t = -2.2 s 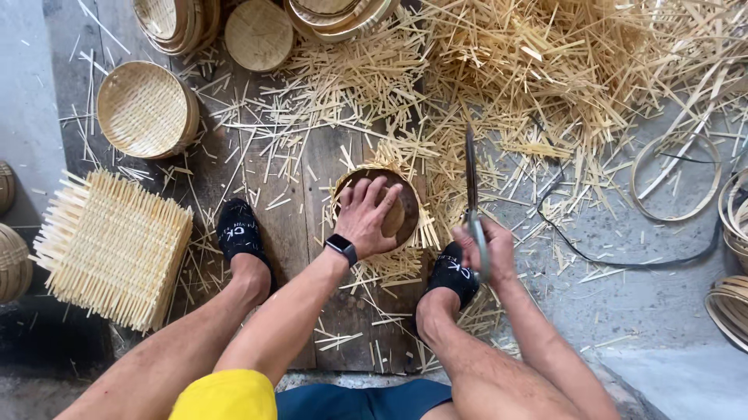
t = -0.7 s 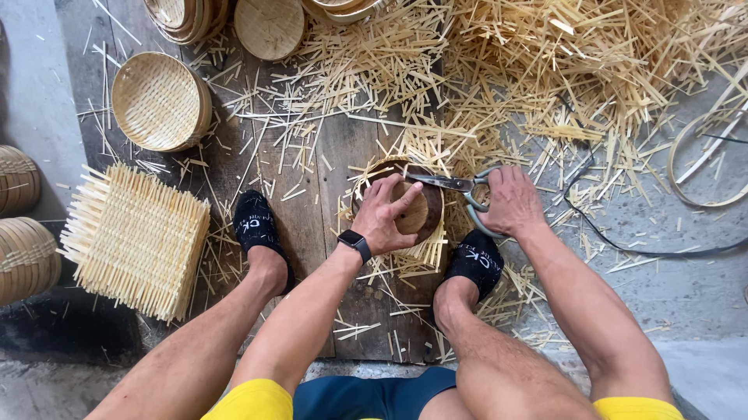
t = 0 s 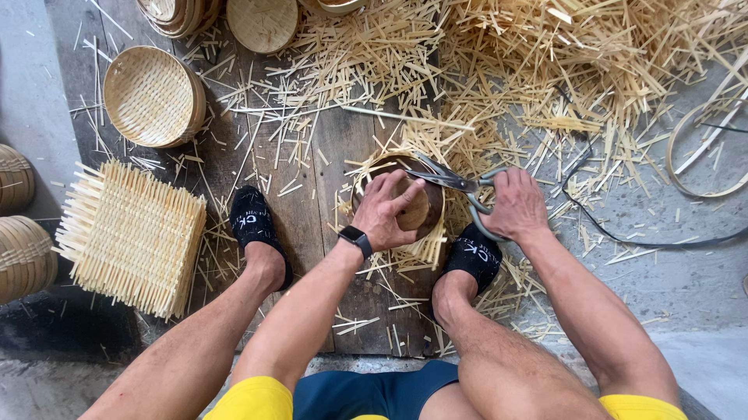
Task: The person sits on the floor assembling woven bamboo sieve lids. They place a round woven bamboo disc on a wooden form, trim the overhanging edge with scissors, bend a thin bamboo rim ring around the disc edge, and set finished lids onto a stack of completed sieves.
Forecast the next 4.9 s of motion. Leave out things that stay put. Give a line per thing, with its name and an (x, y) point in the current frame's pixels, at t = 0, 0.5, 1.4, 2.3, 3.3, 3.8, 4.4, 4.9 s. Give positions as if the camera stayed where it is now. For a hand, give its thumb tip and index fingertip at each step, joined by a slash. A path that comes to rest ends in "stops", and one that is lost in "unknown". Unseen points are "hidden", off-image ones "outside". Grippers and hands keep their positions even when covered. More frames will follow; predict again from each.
large metal scissors: (466, 184) (469, 178) (450, 166) (453, 169) (462, 172) (468, 176) (507, 141) (534, 146)
left hand: (413, 234)/(424, 180) (419, 218)/(398, 166) (404, 229)/(409, 175) (396, 234)/(417, 179) (416, 220)/(406, 161) (414, 225)/(418, 170) (412, 230)/(421, 177) (394, 153)/(387, 154)
right hand: (474, 206)/(499, 187) (476, 198)/(505, 180) (474, 185)/(491, 165) (472, 180)/(490, 168) (490, 180)/(496, 175) (489, 184)/(504, 182) (505, 169)/(532, 171) (437, 192)/(443, 188)

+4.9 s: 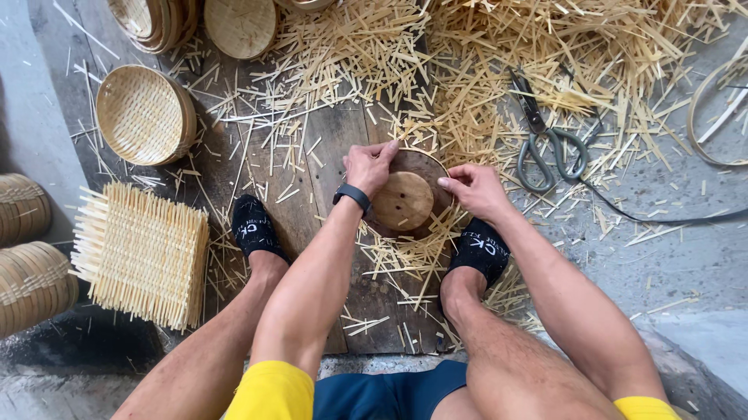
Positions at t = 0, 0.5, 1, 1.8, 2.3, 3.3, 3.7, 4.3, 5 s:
round dark wooden form: (406, 194) (407, 194) (406, 195) (400, 178) (415, 190) (432, 196) (389, 191) stops
round woven bamboo lid: (406, 192) (407, 193) (406, 195) (401, 178) (398, 175) (339, 147) (377, 145) (418, 176) (374, 150)
left hand: (394, 146)/(387, 147) (393, 141)/(383, 138) (363, 186)/(358, 186) (379, 210)/(380, 203) (381, 188)/(379, 167) (369, 187)/(374, 172) (369, 216)/(386, 192) (397, 239)/(415, 215) (370, 207)/(383, 188)
right hand: (441, 182)/(447, 178) (443, 183)/(456, 183) (447, 194)/(451, 195) (438, 193)/(446, 191) (412, 194)/(429, 172) (472, 212)/(459, 194) (477, 173)/(462, 181) (482, 184)/(473, 179) (506, 194)/(494, 193)

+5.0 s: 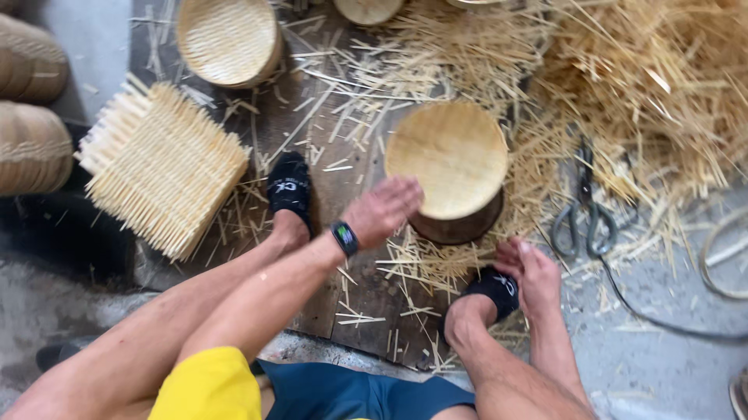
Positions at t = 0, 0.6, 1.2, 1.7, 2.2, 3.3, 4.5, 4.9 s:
round dark wooden form: (458, 210) (458, 210) (458, 210) (459, 193) (444, 175) hidden hidden hidden
round woven bamboo lid: (446, 159) (228, 27) (234, 32) (226, 31) stops
square woven bamboo mat: (164, 169) (164, 169) (164, 169) (165, 158) (114, 149) (433, 184) stops
left hand: (399, 209)/(421, 196) (259, 95)/(262, 71) (263, 87)/(268, 68) (247, 194)/(200, 143) (148, 110)/(157, 135) (377, 178)/(368, 164) (256, 128)/(213, 93) (244, 137)/(204, 102)
right hand: (522, 244)/(508, 239) (530, 259)/(522, 254) (527, 254)/(518, 250) (496, 214)/(485, 224) (489, 225)/(474, 227) (467, 195)/(475, 191) outside (699, 329)/(726, 337)

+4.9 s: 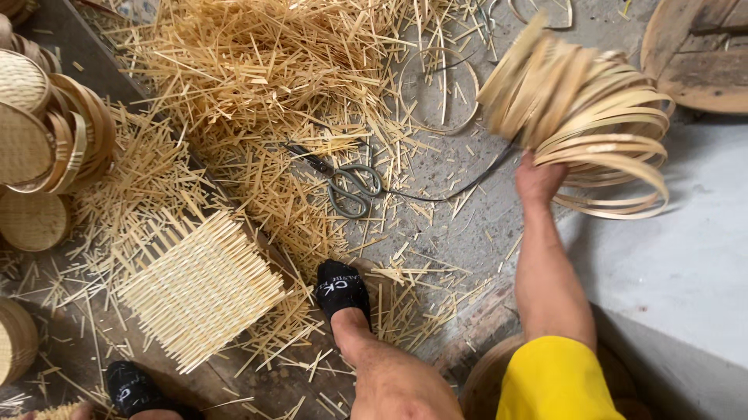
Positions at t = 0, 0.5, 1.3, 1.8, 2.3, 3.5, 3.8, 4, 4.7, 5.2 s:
thin bamboo rim ring: hidden hidden hidden (377, 230) (220, 279) (247, 336) (205, 300) (183, 290) (196, 294) (202, 296)
bundle of bamboo rings: (579, 123) (477, 193) (461, 192) (430, 175) stops
left hand: (110, 368)/(50, 381) (129, 374)/(76, 385) (129, 373)/(85, 378) (131, 287)/(130, 285) (124, 267)/(175, 268) (123, 260)/(180, 309) (123, 268)/(164, 270) (93, 289)/(130, 289) (107, 278)/(124, 313) (125, 277)/(137, 309)
right hand: (526, 149)/(544, 136) (480, 273)/(475, 256) (480, 242)/(484, 237) (413, 260)/(396, 256) (291, 234)/(266, 227) (186, 298)/(186, 300) (167, 232)/(185, 222) (212, 199)/(213, 224) (227, 198)/(251, 229) (235, 206)/(253, 239)

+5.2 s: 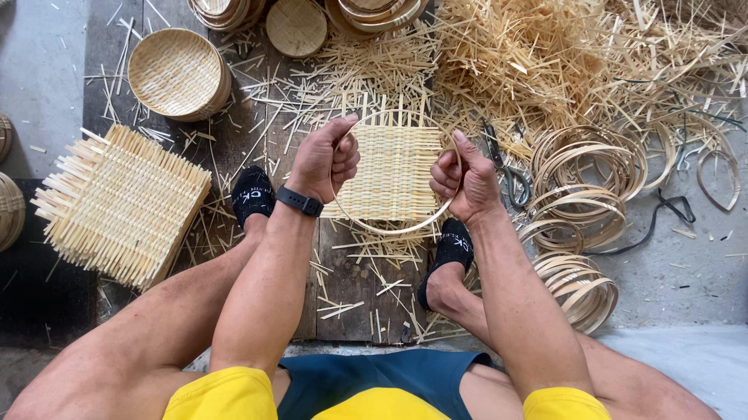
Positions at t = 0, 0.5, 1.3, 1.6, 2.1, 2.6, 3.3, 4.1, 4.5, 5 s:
thin bamboo rim ring: (395, 173) (382, 169) (380, 179) (380, 179) (384, 180) (386, 181) (385, 187) (383, 196) (382, 178) hidden
left hand: (350, 118)/(338, 146) (334, 155)/(330, 147) (338, 175)/(332, 171) (339, 174)/(334, 172) (341, 176)/(335, 172) (376, 150)/(374, 137) (386, 151)/(382, 150) (378, 140)/(370, 168) (401, 148)/(381, 149) (362, 225)/(366, 205)
right hand: (463, 132)/(452, 164) (428, 166)/(432, 160) (423, 177)/(426, 173) (421, 176)/(425, 171) (423, 175)/(427, 171) (373, 222)/(381, 160) (391, 157)/(396, 140) (404, 147)/(403, 170) (447, 128)/(452, 144) (486, 190)/(491, 188)

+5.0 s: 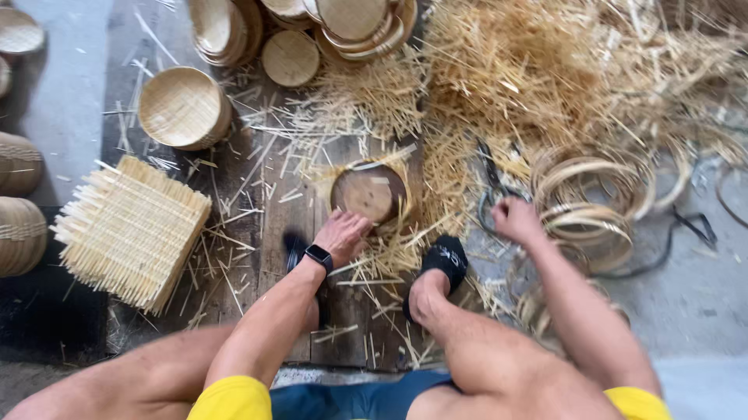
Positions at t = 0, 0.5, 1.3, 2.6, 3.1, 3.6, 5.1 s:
large metal scissors: (496, 189) (494, 217) (445, 226) (434, 209) (438, 210) (440, 204) (428, 202)
round dark wooden form: (368, 195) (371, 203) (380, 212) stops
square woven bamboo mat: (368, 196) (371, 203) (381, 212) stops
left hand: (363, 245)/(366, 226) (397, 219)/(376, 180) (397, 239)/(389, 189) (374, 248)/(403, 213) (391, 238)/(385, 188) (390, 241)/(397, 198) (396, 242)/(394, 193)
right hand: (488, 208)/(493, 206) (478, 234)/(484, 234) (431, 238)/(442, 257) (455, 213)/(463, 214) (458, 219)/(472, 218) (452, 222)/(467, 207) (444, 219)/(460, 203)

